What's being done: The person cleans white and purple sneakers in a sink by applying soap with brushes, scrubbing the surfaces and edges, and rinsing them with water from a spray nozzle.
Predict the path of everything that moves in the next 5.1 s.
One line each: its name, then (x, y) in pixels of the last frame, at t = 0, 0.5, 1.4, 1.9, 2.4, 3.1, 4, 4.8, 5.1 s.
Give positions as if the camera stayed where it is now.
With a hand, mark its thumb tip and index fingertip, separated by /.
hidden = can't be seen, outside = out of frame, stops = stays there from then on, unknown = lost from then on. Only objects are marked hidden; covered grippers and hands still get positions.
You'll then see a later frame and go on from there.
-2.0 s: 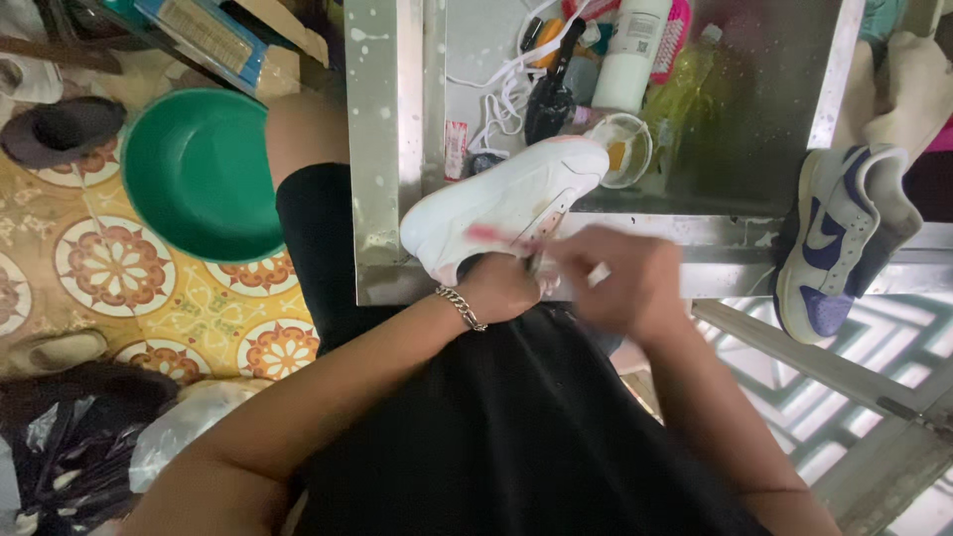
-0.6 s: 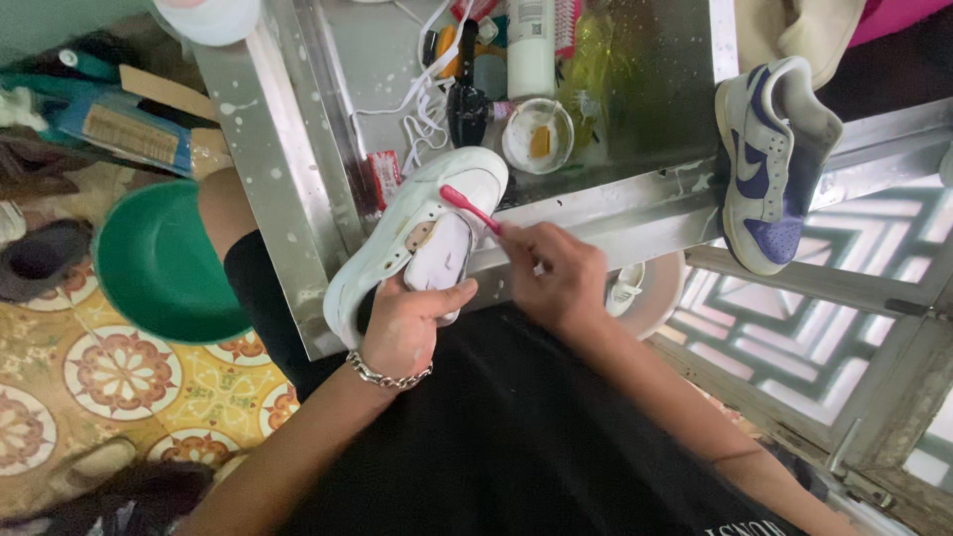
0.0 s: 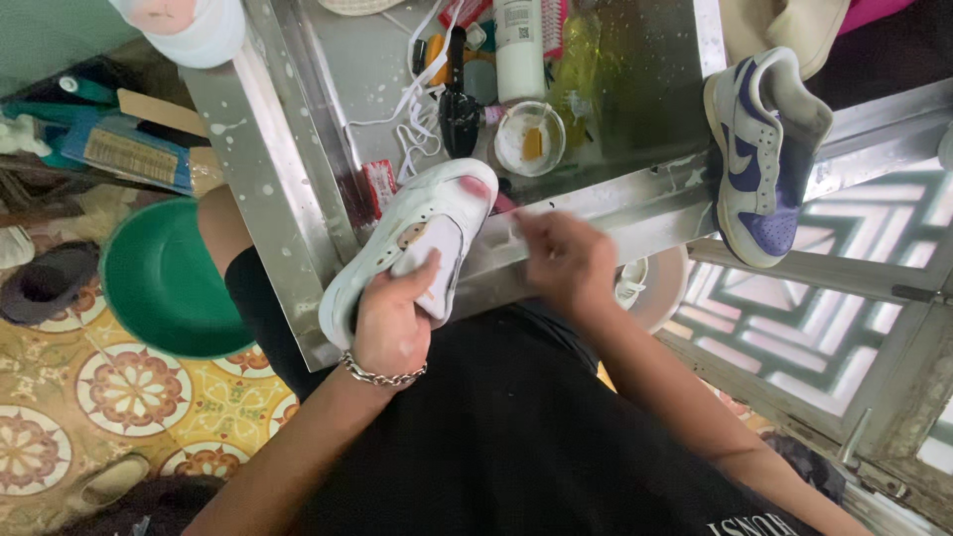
white sneaker with pink heel tab: (412, 246) (418, 235) (383, 206) (356, 202) (357, 202) (352, 214) (358, 205) (369, 209) (389, 210)
pink toothbrush: (503, 204) (470, 225) (434, 197) (409, 220) (403, 208) (393, 241) (396, 236) (408, 229) (462, 179)
left hand: (453, 244)/(438, 234) (354, 238)/(399, 206) (289, 178)/(354, 166) (259, 160)/(327, 154) (263, 158)/(330, 155) (265, 162)/(330, 167) (269, 148)/(332, 160) (275, 159)/(342, 160) (314, 165)/(376, 162)
right hand: (513, 225)/(514, 233) (497, 228)/(498, 242) (450, 209)/(450, 223) (430, 218)/(433, 231) (432, 213)/(427, 229) (413, 239)/(418, 254) (413, 250)/(423, 264) (436, 221)/(443, 235) (492, 187)/(496, 210)

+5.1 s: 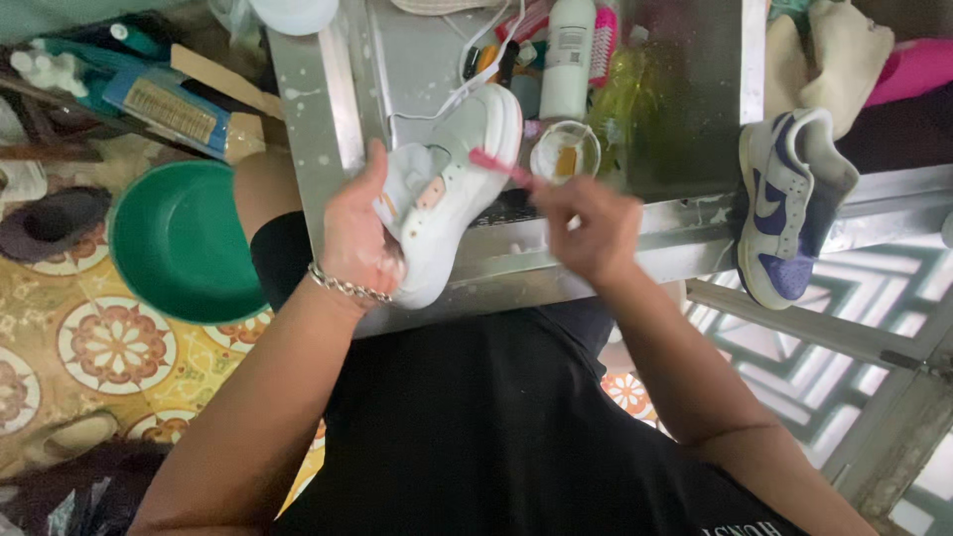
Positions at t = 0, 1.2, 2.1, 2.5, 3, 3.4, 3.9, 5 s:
white sneaker with pink heel tab: (447, 191) (475, 219) (477, 220) (475, 220) (476, 218) (471, 163) (528, 162) (560, 189)
pink toothbrush: (515, 174) (576, 180) (555, 218) (534, 229) (521, 265) (660, 159) (628, 161) (643, 182)
left hand: (387, 135)/(441, 144) (506, 226)/(504, 216) (531, 277)/(538, 247) (535, 295)/(521, 254) (552, 273)/(533, 237) (506, 180)/(476, 221) (512, 217)/(521, 152) (570, 234)/(558, 219)
right hand: (543, 186)/(542, 208) (582, 199)/(583, 218) (580, 224)/(583, 243) (551, 238)/(556, 249) (555, 259)/(554, 278) (664, 190)/(662, 173) (633, 190)/(639, 175) (654, 195)/(658, 219)

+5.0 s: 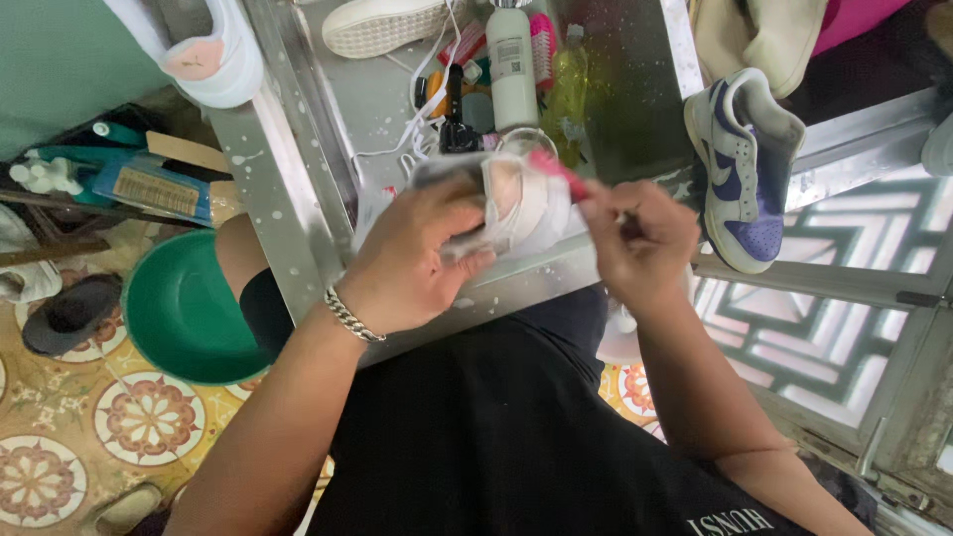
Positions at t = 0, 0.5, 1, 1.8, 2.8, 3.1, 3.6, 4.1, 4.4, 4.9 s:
white sneaker with pink heel tab: (484, 204) (446, 222) (425, 214) (423, 215) (428, 190) (398, 169) (380, 137) (424, 152) (431, 149) (434, 151)
pink toothbrush: (570, 180) (521, 232) (484, 255) (504, 244) (471, 168) (440, 148) (475, 196) (475, 208) (482, 195) (469, 216)
left hand: (502, 244)/(489, 232) (483, 276)/(450, 257) (477, 274)/(440, 270) (474, 275)/(455, 257) (470, 298)/(470, 280) (336, 179)/(404, 161) (349, 135)/(377, 131) (385, 143)/(418, 173) (391, 141)/(428, 163) (395, 140)/(434, 151)
right hand: (583, 190)/(593, 212) (537, 247)/(542, 248) (508, 263)/(514, 274) (515, 267)/(519, 278) (477, 245)/(472, 205) (458, 230)/(455, 195) (515, 215)/(515, 209) (521, 218)/(513, 235) (518, 209)/(516, 232) (504, 226)/(504, 242)

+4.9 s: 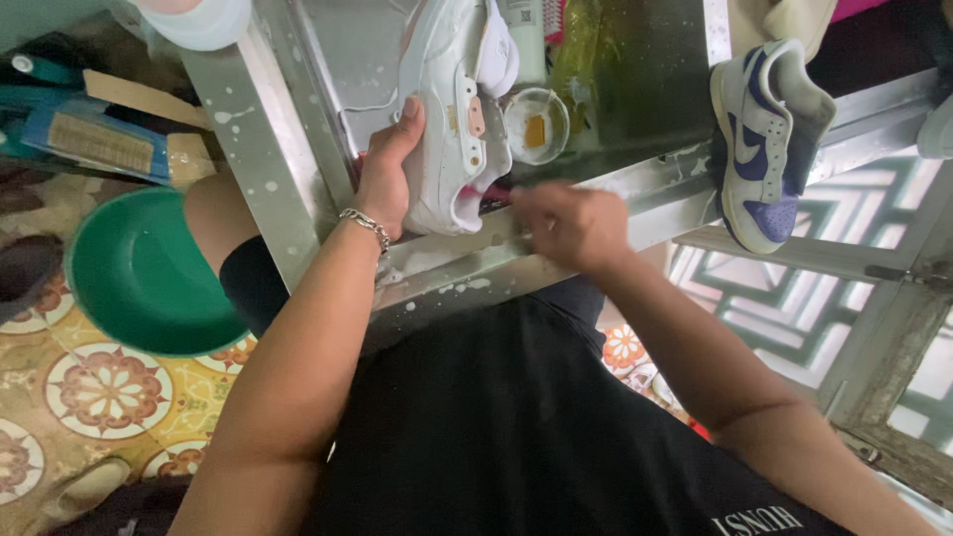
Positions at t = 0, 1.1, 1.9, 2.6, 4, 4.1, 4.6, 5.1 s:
white sneaker with pink heel tab: (454, 113) (445, 116) (461, 108) (416, 73) (332, 33) (352, 45) (373, 79) (373, 79)
pink toothbrush: (500, 194) (514, 209) (534, 176) hidden (456, 104) (456, 104) hidden hidden
white shoelaces: outside outside outside outside outside outside (441, 43) (462, 13)
left hand: (415, 100)/(451, 112) (414, 123)/(438, 101) (436, 90)/(449, 133) (376, 67)/(409, 64) (341, 43)/(279, 14) (350, 35)/(291, 17) (426, 122)/(416, 99) (472, 88)/(428, 37)
right hand: (525, 200)/(523, 217) (535, 213)/(544, 233) (538, 196)/(541, 208) (526, 124)/(523, 96) outside outside (417, 91)/(413, 85) (486, 36)/(486, 30)

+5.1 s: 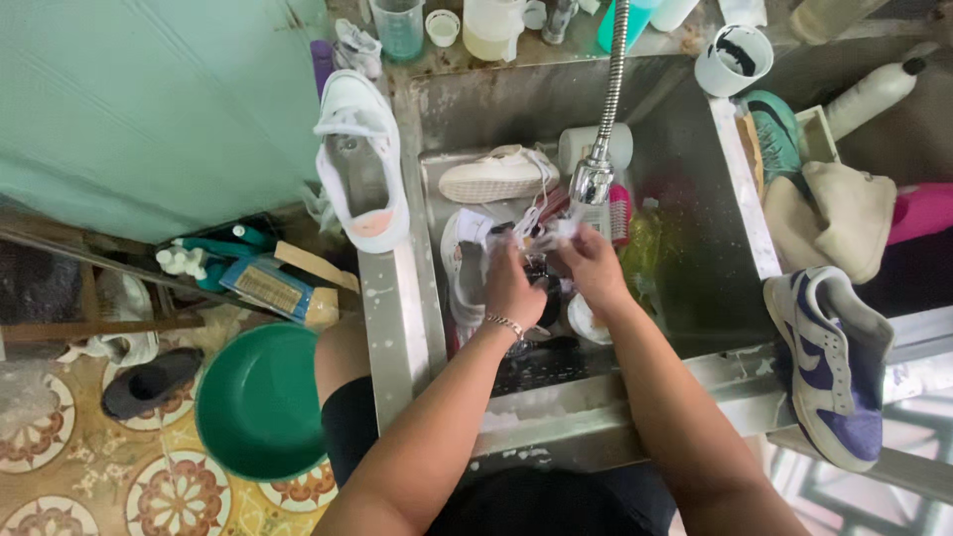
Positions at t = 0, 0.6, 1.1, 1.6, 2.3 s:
white shoelaces: (539, 234) (540, 227) (556, 215) (551, 213) (541, 225)
left hand: (544, 277)/(514, 240) (557, 191)/(571, 211) (552, 230)/(559, 192) (544, 201)/(550, 207) (539, 203)/(539, 209)
right hand: (558, 242)/(558, 238) (559, 232)/(557, 219) (566, 218)/(560, 217) (568, 209)/(565, 228) (539, 190)/(543, 196)

